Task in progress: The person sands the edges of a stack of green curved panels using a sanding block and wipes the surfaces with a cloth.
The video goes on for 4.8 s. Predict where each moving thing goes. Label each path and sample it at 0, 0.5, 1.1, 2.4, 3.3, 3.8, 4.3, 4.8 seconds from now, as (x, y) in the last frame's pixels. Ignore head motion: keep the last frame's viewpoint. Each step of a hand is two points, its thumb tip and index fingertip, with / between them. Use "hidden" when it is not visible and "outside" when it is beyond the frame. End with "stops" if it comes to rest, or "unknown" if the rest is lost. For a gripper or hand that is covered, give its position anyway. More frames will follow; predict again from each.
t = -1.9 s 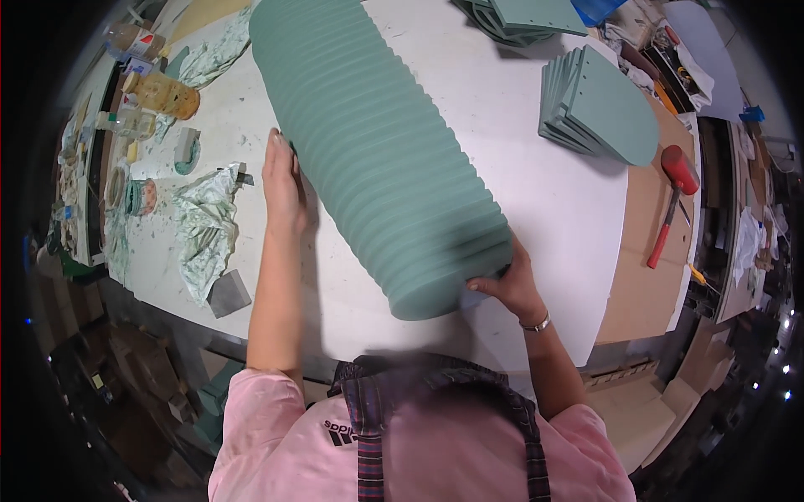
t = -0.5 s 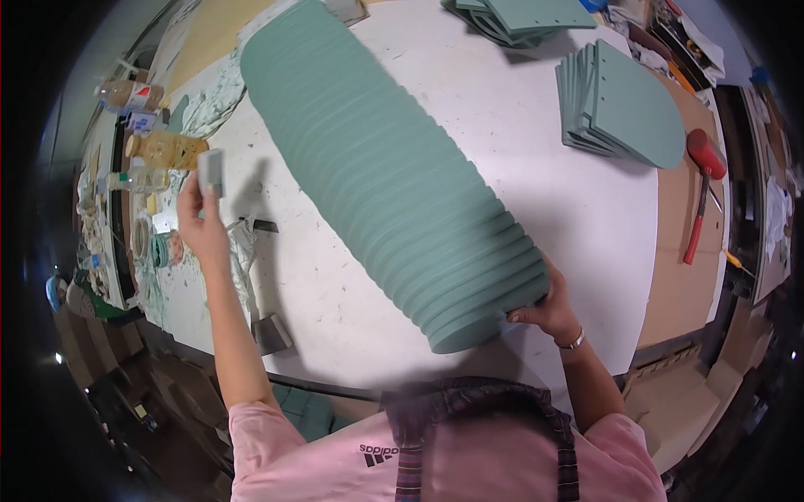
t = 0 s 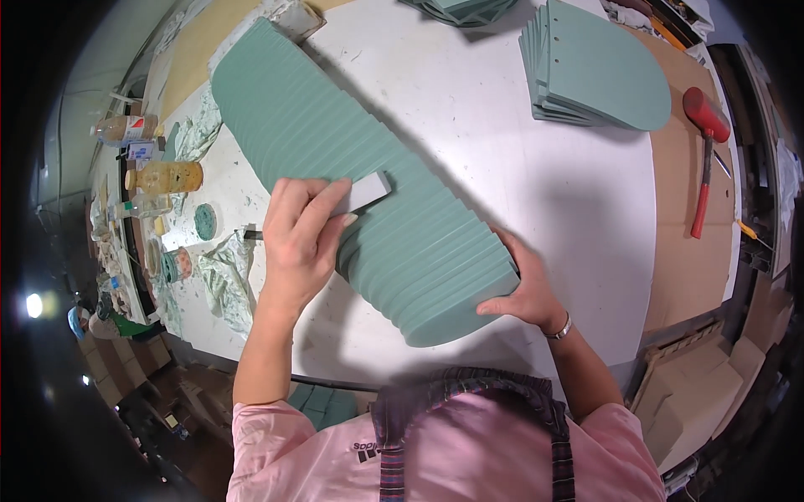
grey sanding block: (362, 193) (383, 185) (386, 148) (478, 262) (359, 176) (367, 170) (400, 187) (337, 158)
left hand: (342, 214)/(347, 179) (348, 206)/(360, 171) (360, 176)/(363, 144) (446, 280)/(456, 252) (343, 194)/(341, 167) (359, 194)/(344, 170) (392, 206)/(375, 192) (346, 168)/(327, 163)

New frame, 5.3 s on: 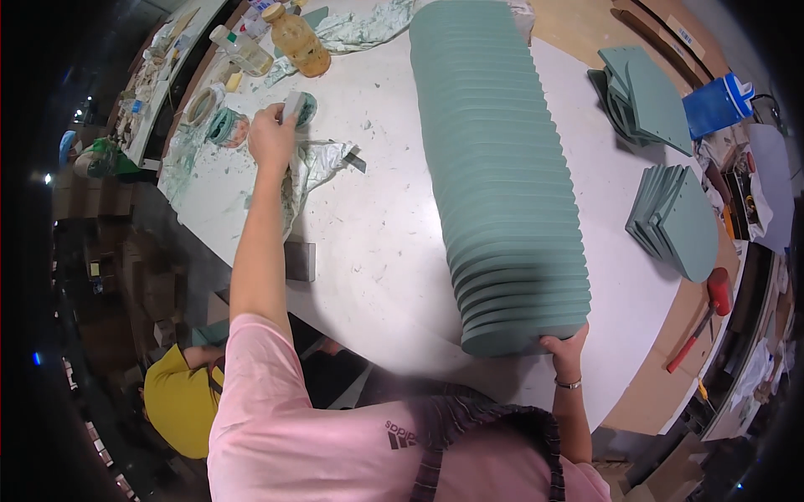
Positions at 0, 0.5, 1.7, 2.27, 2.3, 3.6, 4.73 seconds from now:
stained white cloth: (312, 169) (310, 164) (485, 229) (474, 227) (479, 222) (472, 151) (466, 104)
long stack of green curved panels: (500, 176) (506, 184) (504, 204) (500, 206) (502, 206) (508, 193) (493, 173)
left hand: (297, 113)/(285, 107) (288, 182)/(269, 158) (415, 206)/(453, 201) (419, 197)/(447, 194) (427, 191)/(456, 187) (471, 125)/(480, 108) (516, 123)/(522, 113)
right hand: (540, 338)/(558, 303) (541, 337)/(557, 301) (526, 331)/(555, 283) (523, 333)/(554, 282) (523, 333)/(554, 283) (529, 333)/(555, 285) (534, 349)/(560, 302)

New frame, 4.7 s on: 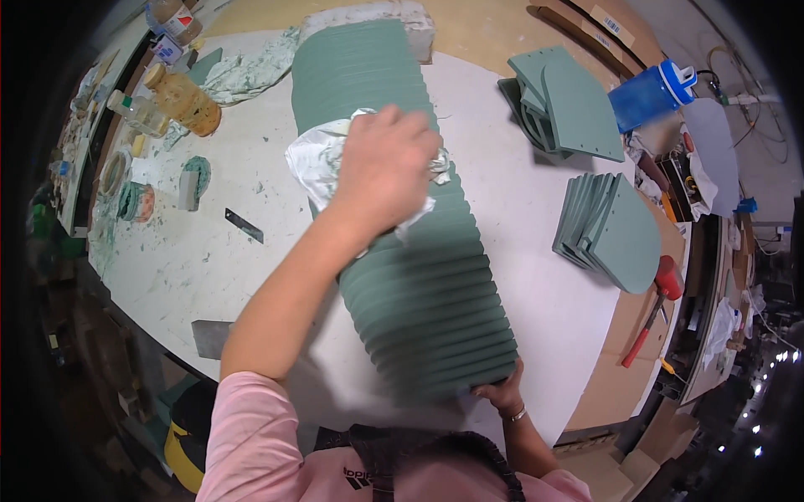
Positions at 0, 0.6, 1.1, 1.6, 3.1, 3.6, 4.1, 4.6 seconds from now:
stained white cloth: (345, 166) (281, 207) (281, 209) (313, 218) (313, 360) stops
long stack of green curved panels: (402, 213) (405, 212) (405, 212) (405, 211) (421, 306) (440, 364) (438, 358) (426, 327)
left hand: (413, 168)/(418, 157) (374, 189)/(340, 147) (378, 182)/(341, 152) (337, 174)/(315, 170) (415, 402)/(353, 314) (408, 406)/(371, 330) (408, 411)/(370, 329) (406, 403)/(354, 314)
right hand: (472, 390)/(494, 334) (471, 394)/(484, 344) (470, 396)/(485, 343) (470, 394)/(486, 343) (467, 377)/(480, 293) (473, 399)/(482, 340) (465, 398)/(482, 330) (455, 390)/(476, 310)

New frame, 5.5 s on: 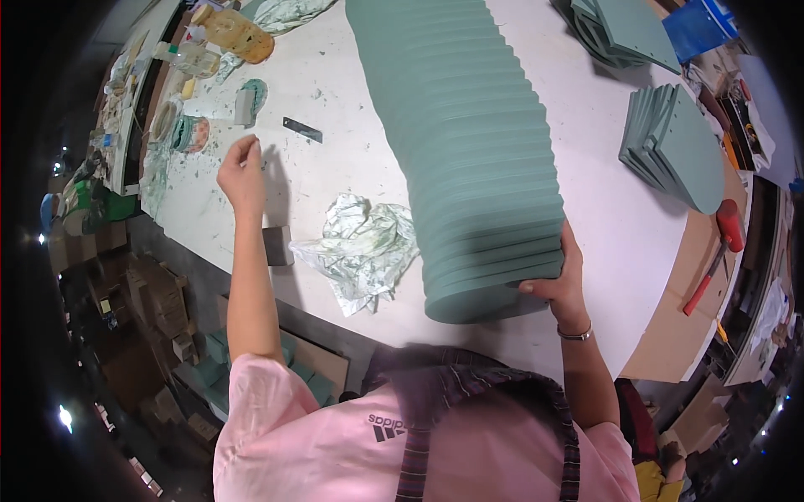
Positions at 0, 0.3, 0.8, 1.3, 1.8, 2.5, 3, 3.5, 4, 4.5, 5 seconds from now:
grey sanding block: (245, 107) (236, 102) (478, 200) (463, 197) (548, 172) (502, 228) (527, 228) (542, 216) (424, 263) (407, 283) (554, 262)
long stack of green curved panels: (475, 157) (469, 156) (473, 161) (474, 163) (473, 158) (484, 165) (483, 168) (474, 165) (476, 178) (474, 184) (472, 184)
left hand: (256, 143)/(253, 136) (241, 108)/(229, 105) (435, 211)/(460, 177) (429, 206)/(448, 174) (506, 181)/(524, 155) (474, 230)/(479, 202) (499, 234)/(498, 212) (506, 222)/(502, 198) (419, 261)/(407, 243) (410, 280)/(399, 264) (517, 256)/(535, 243)
right hand: (522, 286)/(545, 202) (511, 289)/(540, 197) (508, 284)/(540, 198) (501, 283)/(541, 194) (502, 282)/(541, 192) (505, 287)/(543, 196) (517, 275)/(546, 203) (540, 214)/(537, 189) (541, 236)/(551, 193) (508, 283)/(543, 219) (507, 285)/(539, 218)

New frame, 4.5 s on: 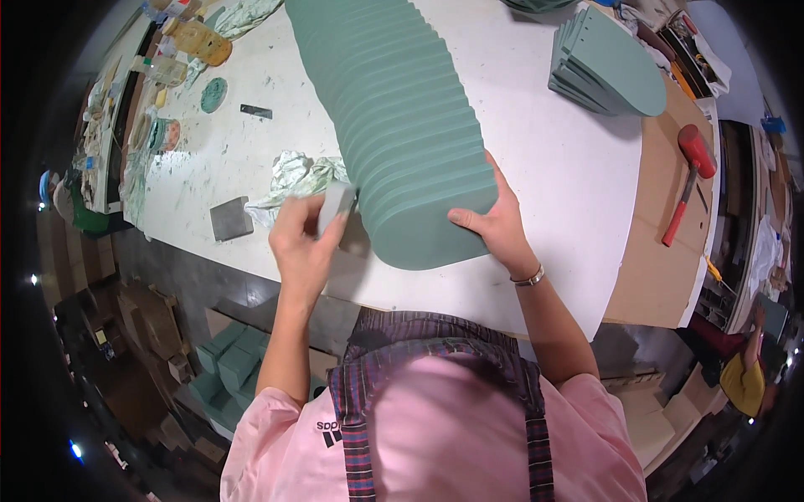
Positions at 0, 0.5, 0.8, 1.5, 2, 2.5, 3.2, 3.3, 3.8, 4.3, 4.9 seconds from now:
grey sanding block: (335, 206) (472, 163) (430, 171) (460, 148) (405, 163) (488, 135) (358, 145) (332, 109) (328, 68) (221, 111) (213, 106)
stained white cloth: (295, 182) (295, 182) (295, 182) (295, 182) (295, 182) (295, 182) (295, 182) (295, 182) (295, 182) (295, 182) (309, 192)
long stack of green curved panels: (402, 125) (399, 124) (404, 121) (403, 115) (401, 117) (397, 117) (397, 104) (396, 107) (396, 105) (395, 95) (392, 91)
left hand: (347, 215)/(335, 200) (442, 171)/(453, 151) (429, 177)/(427, 168) (444, 158)/(428, 150) (396, 178)/(394, 157) (447, 146)/(460, 127) (356, 150)/(342, 141) (338, 123)/(321, 115) (340, 76)/(320, 81) (226, 113)/(215, 112) (304, 202)/(325, 181)
right hand: (449, 213)/(478, 151) (447, 213)/(474, 151) (447, 209)/(476, 149) (443, 211)/(474, 149) (441, 213)/(479, 151) (438, 215)/(476, 153) (441, 214)/(479, 153) (441, 215)/(477, 156) (451, 214)/(480, 159) (457, 211)/(483, 157) (466, 213)/(488, 162)

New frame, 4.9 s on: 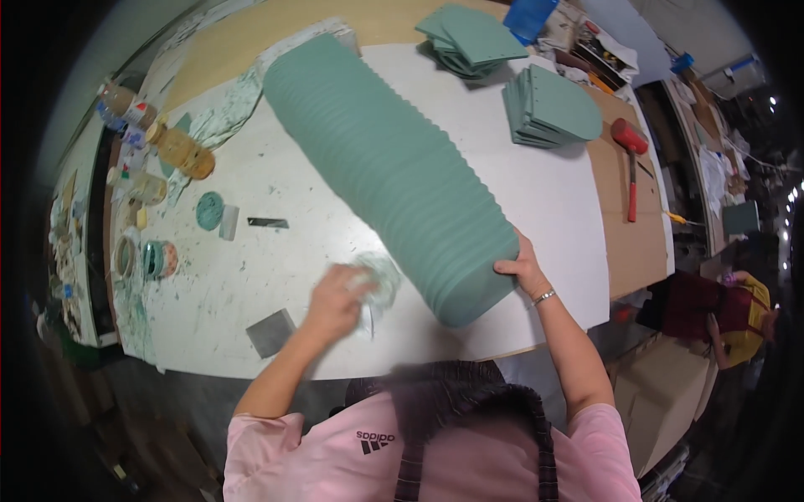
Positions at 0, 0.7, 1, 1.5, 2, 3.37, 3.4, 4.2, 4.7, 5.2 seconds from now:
grey sanding block: (229, 222) (229, 222) (229, 222) (229, 222) (229, 222) (455, 131) (459, 127) (453, 128) (455, 116) (442, 150)
stained white cloth: (372, 286) (377, 194) (402, 163) (339, 289) stops
left hand: (353, 297)/(373, 273) (378, 204)/(389, 182) (406, 164)/(420, 152) (345, 249)/(342, 243) (367, 172)/(365, 169) (429, 143)/(444, 124) (428, 143)/(442, 124) (423, 140)/(430, 124) (427, 126)/(431, 107) (427, 163)/(423, 146)

